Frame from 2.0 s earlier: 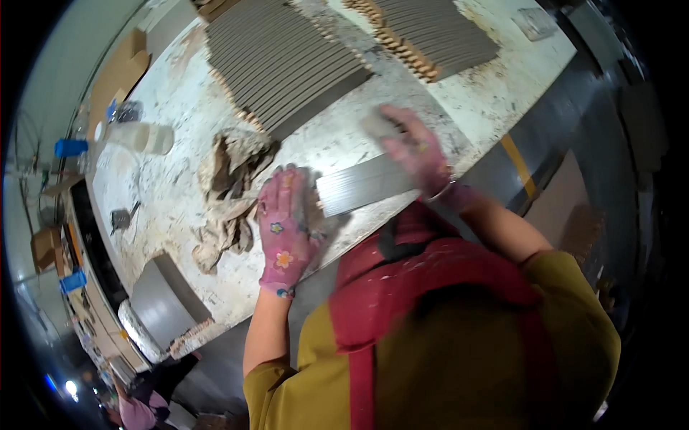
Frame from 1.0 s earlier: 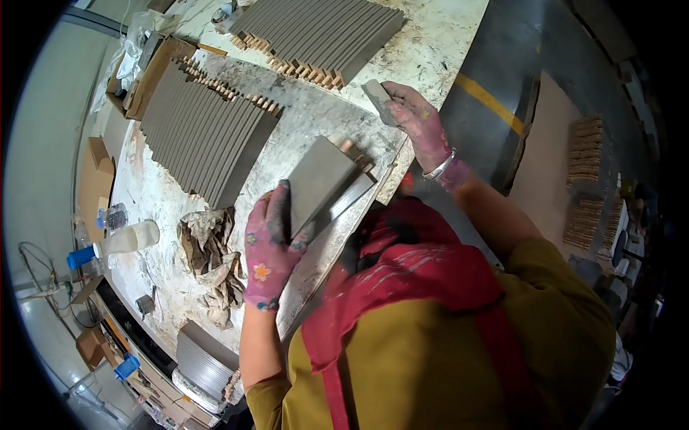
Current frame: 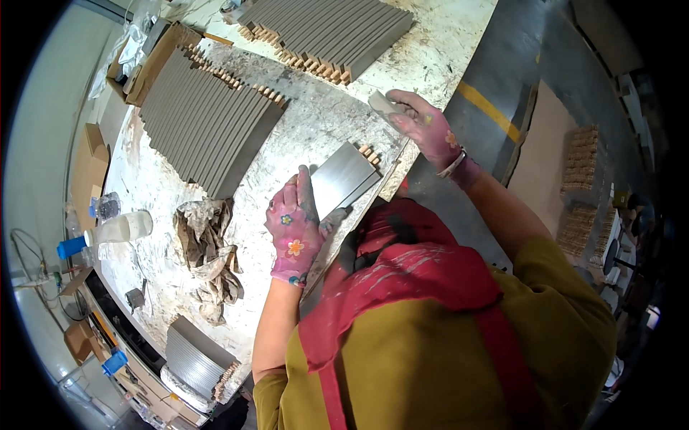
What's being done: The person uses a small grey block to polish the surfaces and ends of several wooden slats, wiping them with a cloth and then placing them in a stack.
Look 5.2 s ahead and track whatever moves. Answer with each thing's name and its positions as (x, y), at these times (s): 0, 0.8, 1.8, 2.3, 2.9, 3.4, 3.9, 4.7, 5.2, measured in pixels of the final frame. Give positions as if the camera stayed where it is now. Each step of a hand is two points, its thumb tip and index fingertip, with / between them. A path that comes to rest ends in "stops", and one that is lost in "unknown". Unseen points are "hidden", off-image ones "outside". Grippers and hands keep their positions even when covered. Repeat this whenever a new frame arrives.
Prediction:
small grey sanding block: (385, 110) (371, 128) (388, 126) (357, 160) (405, 172) (286, 232) (256, 203) (305, 152) (312, 146)
grey wooden slat with dowels: (328, 189) (317, 201) (324, 192) (319, 198) (321, 196) (327, 206) (317, 206) (319, 200) (322, 195)
left hand: (343, 210)/(300, 169) (365, 177)/(337, 131) (348, 192)/(330, 150) (356, 194)/(322, 154) (356, 192)/(324, 152) (366, 189)/(353, 156) (368, 187)/(349, 162) (340, 210)/(308, 177) (334, 204)/(307, 173)
right hand: (386, 121)/(383, 99) (378, 142)/(366, 113) (393, 140)/(389, 114) (370, 176)/(361, 148) (406, 185)/(397, 162) (296, 230)/(283, 190) (269, 204)/(248, 194) (319, 159)/(309, 130) (321, 150)/(314, 124)

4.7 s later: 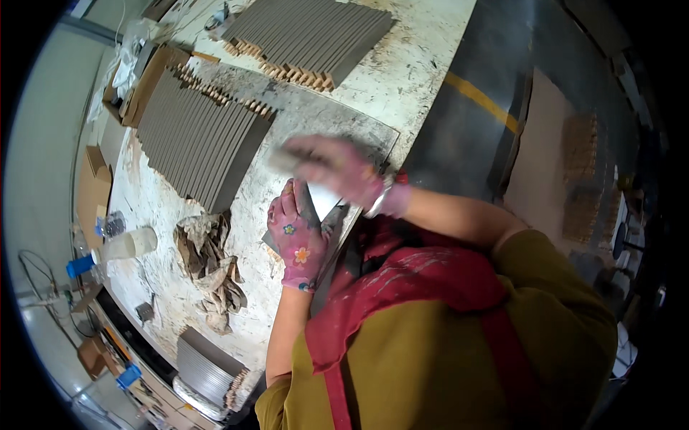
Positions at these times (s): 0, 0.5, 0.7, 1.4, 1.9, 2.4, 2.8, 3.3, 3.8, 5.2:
small grey sanding block: (291, 162) (299, 155) (364, 122) (362, 184) (300, 274) (366, 169) (262, 244) (264, 73) (277, 94) (264, 199)
grey wooden slat with dowels: (312, 207) (313, 202) (318, 197) (318, 196) (320, 193) (316, 191) (271, 172) (271, 194) (275, 204) (291, 232)
left hand: (334, 216)/(299, 185) (327, 211)/(298, 182) (307, 201)/(291, 177) (303, 197)/(302, 177) (306, 195)/(304, 175) (315, 218)/(293, 170) (234, 184)/(277, 168) (243, 197)/(282, 197) (251, 205)/(287, 203) (216, 266)/(199, 259)
right hand: (304, 168)/(294, 141) (307, 158)/(300, 133) (367, 138)/(365, 107) (368, 206)/(359, 176) (313, 274)/(299, 272) (375, 186)/(369, 154) (295, 247)/(259, 227) (275, 99)/(257, 71) (282, 125)/(278, 86) (272, 207)/(264, 183)

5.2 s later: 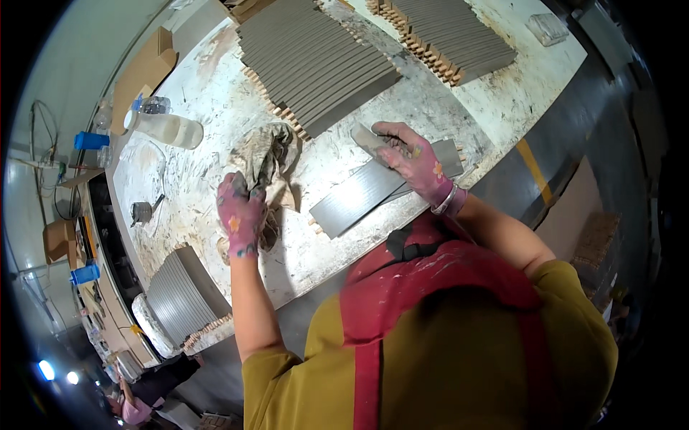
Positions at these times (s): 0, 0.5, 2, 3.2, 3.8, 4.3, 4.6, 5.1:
small grey sanding block: (370, 142) (379, 143) (312, 213) (306, 221) (406, 123) (453, 121) (446, 125) (456, 130)
grey wooden slat with dowels: (361, 196) (361, 196) (361, 196) (361, 196) (361, 196) (361, 196) (360, 182) (308, 176)
stained beige cloth: (262, 181) (271, 191) (320, 145) (419, 86) (252, 178) stops
left hand: (263, 190)/(246, 176) (278, 198)/(266, 182) (301, 155)/(307, 138) (386, 96)/(386, 72) (230, 177)/(214, 151) (332, 190)/(316, 158) (379, 203)/(356, 151) (265, 164)/(317, 135)
right hand: (377, 152)/(375, 128) (377, 161)/(374, 136) (320, 243)/(306, 223) (314, 231)/(300, 212) (419, 127)/(398, 114) (474, 124)/(455, 109) (470, 123)/(450, 107) (480, 129)/(458, 116)

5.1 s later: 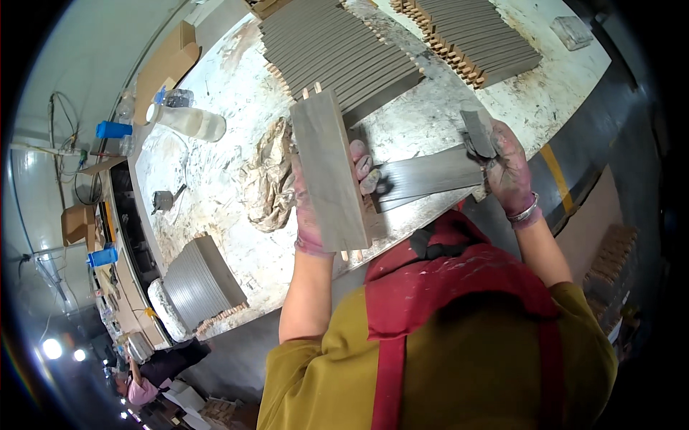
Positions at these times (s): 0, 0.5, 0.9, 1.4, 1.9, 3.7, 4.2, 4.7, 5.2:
small grey sanding block: (478, 133) (464, 137) (437, 141) (416, 125) (438, 120) (511, 144) (503, 138) (482, 120) (433, 87)
grey wooden slat with dowels: (331, 172) (373, 170) (402, 179) (398, 175) (409, 165) (434, 175) (433, 177) (387, 122) (398, 128)
left hand: (288, 159)/(340, 133) (349, 161)/(375, 147) (400, 152)/(395, 130) (388, 155)/(387, 144) (399, 146)/(396, 135) (430, 200)/(439, 150) (438, 195)/(422, 139) (402, 144)/(387, 105) (413, 142)/(397, 106)
right hand: (501, 133)/(481, 119) (494, 138)/(466, 117) (468, 141)/(442, 123) (429, 125)/(415, 113) (461, 118)/(444, 106) (530, 151)/(510, 137) (520, 143)/(506, 131) (492, 119)/(479, 110) (435, 99)/(435, 84)

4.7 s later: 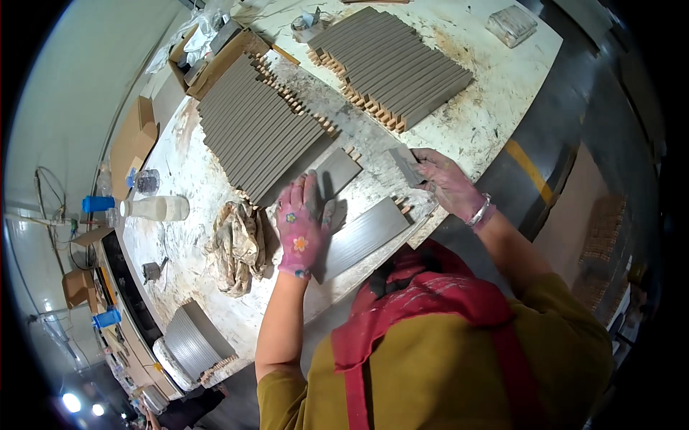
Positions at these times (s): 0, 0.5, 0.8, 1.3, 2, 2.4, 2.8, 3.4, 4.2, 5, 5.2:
small grey sanding block: (408, 167) (356, 143) (394, 168) (329, 162) (310, 257) (307, 229) (356, 148) (413, 170) (353, 210) (358, 219) (343, 284)
grey wooden slat with dowels: (318, 188) (332, 189) (330, 189) (335, 191) (352, 232) (352, 231) (360, 230) (357, 229) (353, 242) (352, 245) (364, 227)
grey wooden slat with dowels: (361, 238) (361, 238) (361, 238) (361, 238) (361, 238) (361, 238) (365, 238) (376, 239) hidden (334, 295) (334, 295)
grey wooden slat with dowels: hidden hidden hidden hidden hidden hidden hidden (386, 254) hidden (335, 313) (335, 313)
left hand: (333, 208)/(311, 176) (346, 201)/(325, 170) (345, 200)/(327, 169) (344, 201)/(333, 176) (382, 237)/(377, 221) (383, 239)/(379, 218) (377, 245)/(358, 207) (363, 240)/(342, 208) (397, 231)/(387, 203) (342, 228)/(338, 209) (348, 223)/(352, 208)
right hand: (416, 164)/(405, 155) (358, 157)/(359, 138) (394, 178)/(392, 159) (346, 173)/(329, 151) (331, 262)/(304, 253) (326, 229)/(310, 225) (366, 161)/(355, 139) (415, 185)/(410, 161) (367, 224)/(349, 203) (370, 231)/(347, 209) (363, 286)/(333, 280)

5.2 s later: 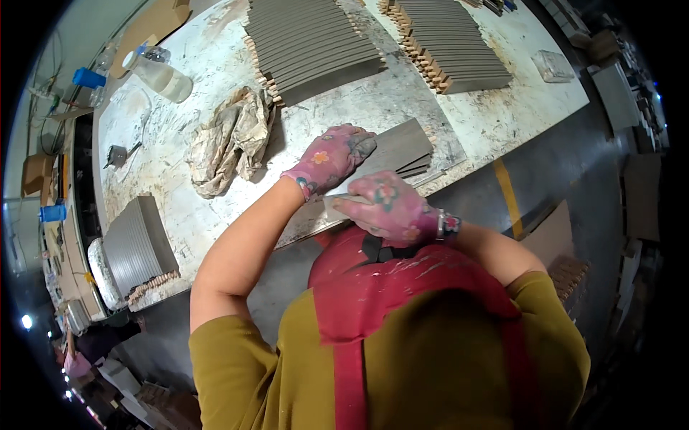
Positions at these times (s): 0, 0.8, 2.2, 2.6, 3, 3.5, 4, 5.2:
small grey sanding block: (342, 207) (467, 150) (451, 90) (465, 120) (422, 160) (435, 156) (426, 127) (398, 110)
grey wooden slat with dowels: (377, 160) (370, 127) (300, 127) (356, 142) (357, 143) (368, 159) (368, 160) (337, 106)
grey wooden slat with dowels: (392, 172) (392, 172) (392, 172) (392, 172) (387, 161) hidden hidden (355, 169)
grey wooden slat with dowels: (399, 176) (399, 176) (399, 176) (399, 176) (392, 175) hidden hidden (362, 181)
left hand: (364, 149)/(370, 138) (362, 152)/(367, 104) (277, 133)/(336, 112) (351, 144)/(356, 130) (363, 188)/(373, 129) (355, 186)/(376, 139) (352, 176)/(343, 116) (336, 127)/(332, 93)
right hand: (361, 217)/(335, 199) (463, 163)/(474, 140) (451, 104)/(458, 81) (467, 131)/(472, 110) (441, 166)/(426, 145) (453, 160)/(441, 146) (443, 136)/(433, 117) (396, 119)/(397, 104)

